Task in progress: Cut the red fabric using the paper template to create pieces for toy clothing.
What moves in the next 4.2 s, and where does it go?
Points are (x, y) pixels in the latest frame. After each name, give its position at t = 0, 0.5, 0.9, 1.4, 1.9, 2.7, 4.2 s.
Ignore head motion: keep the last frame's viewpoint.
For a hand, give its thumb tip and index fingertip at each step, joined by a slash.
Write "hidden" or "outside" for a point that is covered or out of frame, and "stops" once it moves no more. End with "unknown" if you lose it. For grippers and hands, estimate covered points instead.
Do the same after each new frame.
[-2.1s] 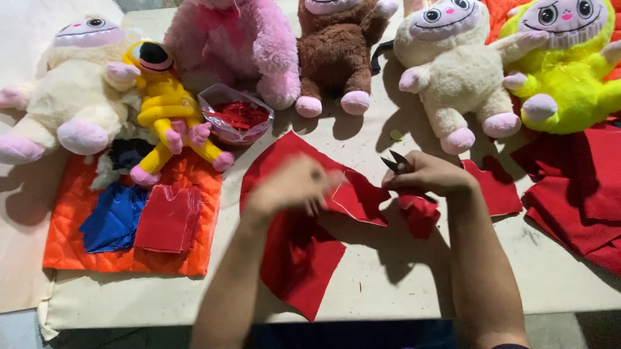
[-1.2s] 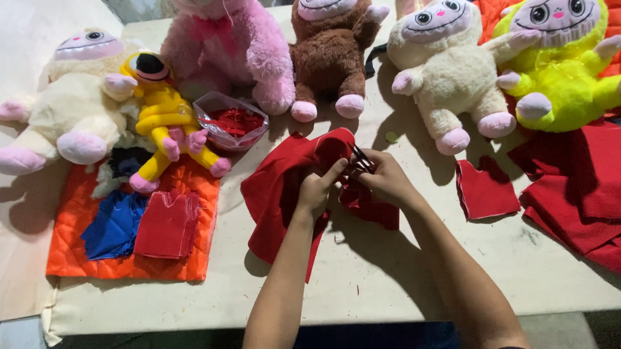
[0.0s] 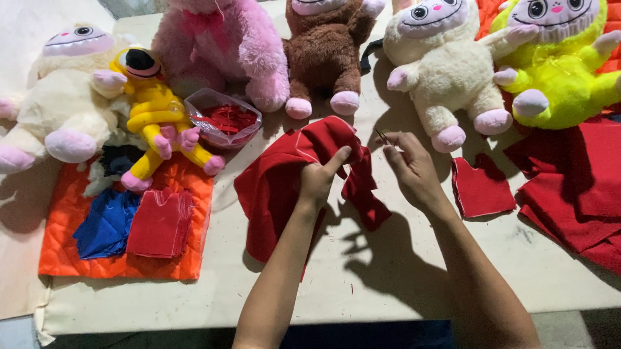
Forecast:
black thread snips: (388, 143) (370, 163) (366, 169) (371, 166) (369, 162) (373, 164) (376, 162)
left hand: (346, 161)/(339, 161) (349, 162)/(342, 149) (341, 154)/(337, 151) (352, 150)/(349, 168) (359, 157)/(349, 162) (364, 162)/(354, 160) (363, 162)/(356, 150)
right hand: (384, 143)/(378, 138) (377, 152)/(380, 185) (372, 156)/(374, 185) (377, 154)/(372, 179) (372, 155)/(370, 180) (376, 151)/(377, 179) (378, 152)/(376, 178)

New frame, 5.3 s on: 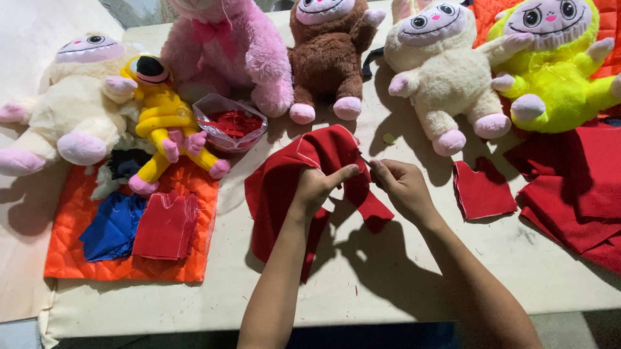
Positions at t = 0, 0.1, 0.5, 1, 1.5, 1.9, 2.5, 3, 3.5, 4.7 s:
red fabric with chalk outline: (293, 182) (293, 180) (294, 180) (295, 180) (298, 180) (303, 182) (305, 183) (306, 180) (304, 177) (296, 149)
black thread snips: (371, 167) (371, 166) (369, 168) (371, 168) (373, 168) (376, 167) (378, 167) (380, 164) (375, 164) (372, 116)
left hand: (363, 167)/(354, 147) (356, 163)/(349, 146) (354, 161)/(345, 148) (356, 166)/(344, 152) (361, 168)/(348, 153) (366, 173)/(347, 154) (369, 174)/(353, 156) (375, 180)/(359, 161) (363, 173)/(349, 151) (338, 135)/(324, 125)
right hand: (375, 162)/(370, 180) (375, 163)/(370, 182) (374, 162)/(368, 184) (374, 161)/(368, 183) (375, 157)/(373, 183) (376, 157)/(372, 185) (383, 161)/(374, 183) (386, 158)/(377, 181) (382, 156)/(377, 181) (357, 124)/(356, 131)

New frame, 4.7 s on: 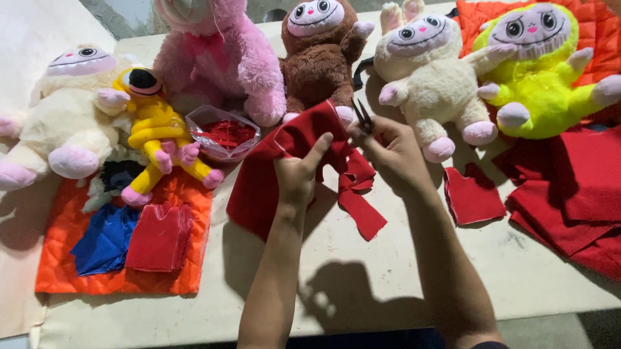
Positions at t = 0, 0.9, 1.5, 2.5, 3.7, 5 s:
red fabric with chalk outline: (291, 153) (310, 145) (310, 145) (313, 145) (320, 143) (321, 139)
black thread snips: (365, 120) (363, 148) (362, 145) (361, 142) (367, 141) (365, 139)
left hand: (332, 139)/(318, 129) (345, 139)/(324, 128) (348, 142)/(328, 130) (352, 148)/(335, 136) (356, 156)/(341, 141) (357, 152)/(339, 137)
right hand: (350, 128)/(349, 135) (365, 140)/(349, 148) (363, 137)/(348, 144) (363, 135)/(349, 146) (369, 133)/(354, 142) (371, 131)/(360, 151)

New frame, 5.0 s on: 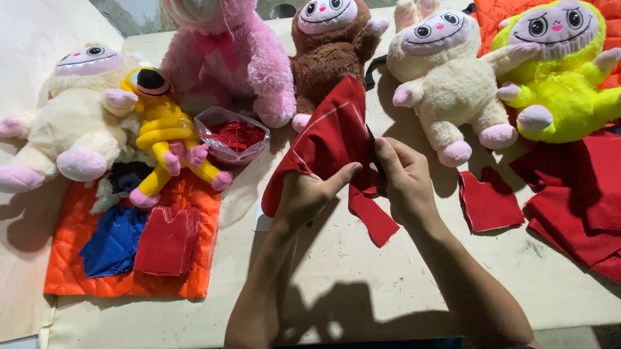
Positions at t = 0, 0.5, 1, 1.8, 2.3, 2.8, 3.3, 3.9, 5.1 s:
red fabric with chalk outline: (328, 147) (329, 147) (331, 150) (336, 158) (342, 160) (345, 160) (343, 160) (347, 182) (333, 166)
black thread snips: (375, 147) (375, 149) (378, 151) (381, 150) (386, 150) (386, 150) (383, 150) (422, 123) (378, 175)
left hand: (366, 162)/(346, 144) (369, 165)/(354, 149) (371, 171)/(357, 152) (371, 173)/(359, 152) (373, 177)/(356, 152) (376, 186)/(360, 158) (366, 191)/(353, 162) (345, 214)/(349, 190) (347, 161)/(337, 124)
right hand: (380, 139)/(369, 160) (379, 140)/(371, 164) (380, 139)/(366, 158) (384, 137)/(372, 156) (388, 136)/(378, 158) (388, 136)/(378, 159) (387, 135)/(382, 161) (397, 135)/(405, 147) (391, 163)/(390, 204)

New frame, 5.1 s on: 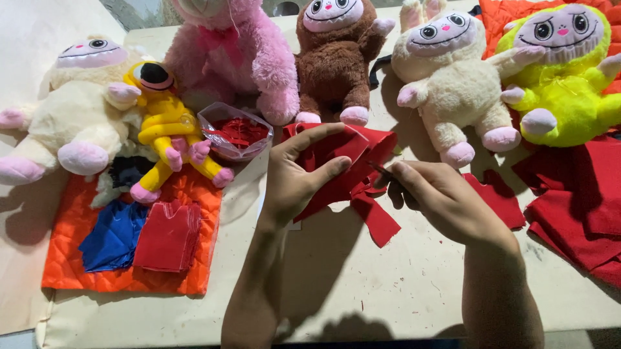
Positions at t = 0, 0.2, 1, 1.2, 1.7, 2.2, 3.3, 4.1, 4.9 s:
red fabric with chalk outline: (340, 165) (346, 160) (345, 152) (344, 150) (349, 153) (352, 154) (344, 164) (338, 170) (346, 170)
black thread snips: (384, 174) (383, 166) (379, 156) (376, 155) (387, 153) (387, 155) (405, 171) (385, 169) (381, 170)
left hand: (353, 160)/(344, 123) (357, 165)/(344, 120) (372, 156)/(332, 113) (369, 156)/(324, 114) (376, 159)/(331, 116) (381, 164)/(334, 117) (347, 174)/(332, 115) (350, 188)/(338, 124) (361, 185)/(348, 114)
right hand: (397, 163)/(395, 205) (394, 154)/(397, 195) (394, 143)/(375, 167) (390, 145)/(373, 170) (402, 140)/(381, 167) (399, 140)/(387, 173) (416, 161)/(404, 198) (389, 158)/(391, 195) (380, 160)/(384, 193)

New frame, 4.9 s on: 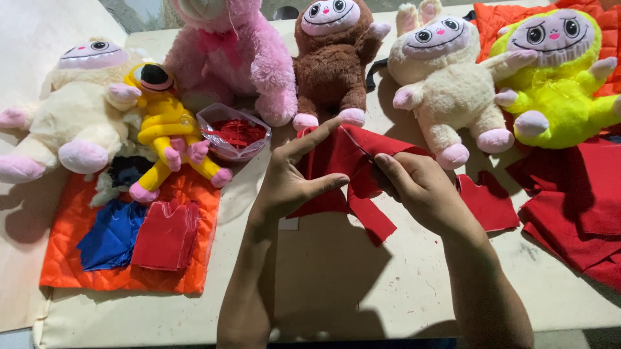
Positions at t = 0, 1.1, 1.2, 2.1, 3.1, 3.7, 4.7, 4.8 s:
black thread snips: (378, 167) (405, 165) (403, 165) (373, 162) (372, 161) (374, 158) stops
left hand: (359, 180)/(347, 110) (335, 152)/(332, 120) (340, 153)/(340, 127) (354, 167)/(347, 113) (358, 177)/(344, 111) (361, 187)/(347, 115) (367, 195)/(353, 116) (366, 198)/(356, 118)
right hand: (378, 157)/(382, 190) (413, 154)/(398, 184) (417, 161)/(399, 176) (378, 156)/(375, 181) (374, 151)/(370, 178) (376, 151)/(370, 176) (377, 154)/(380, 181) (378, 152)/(385, 180)

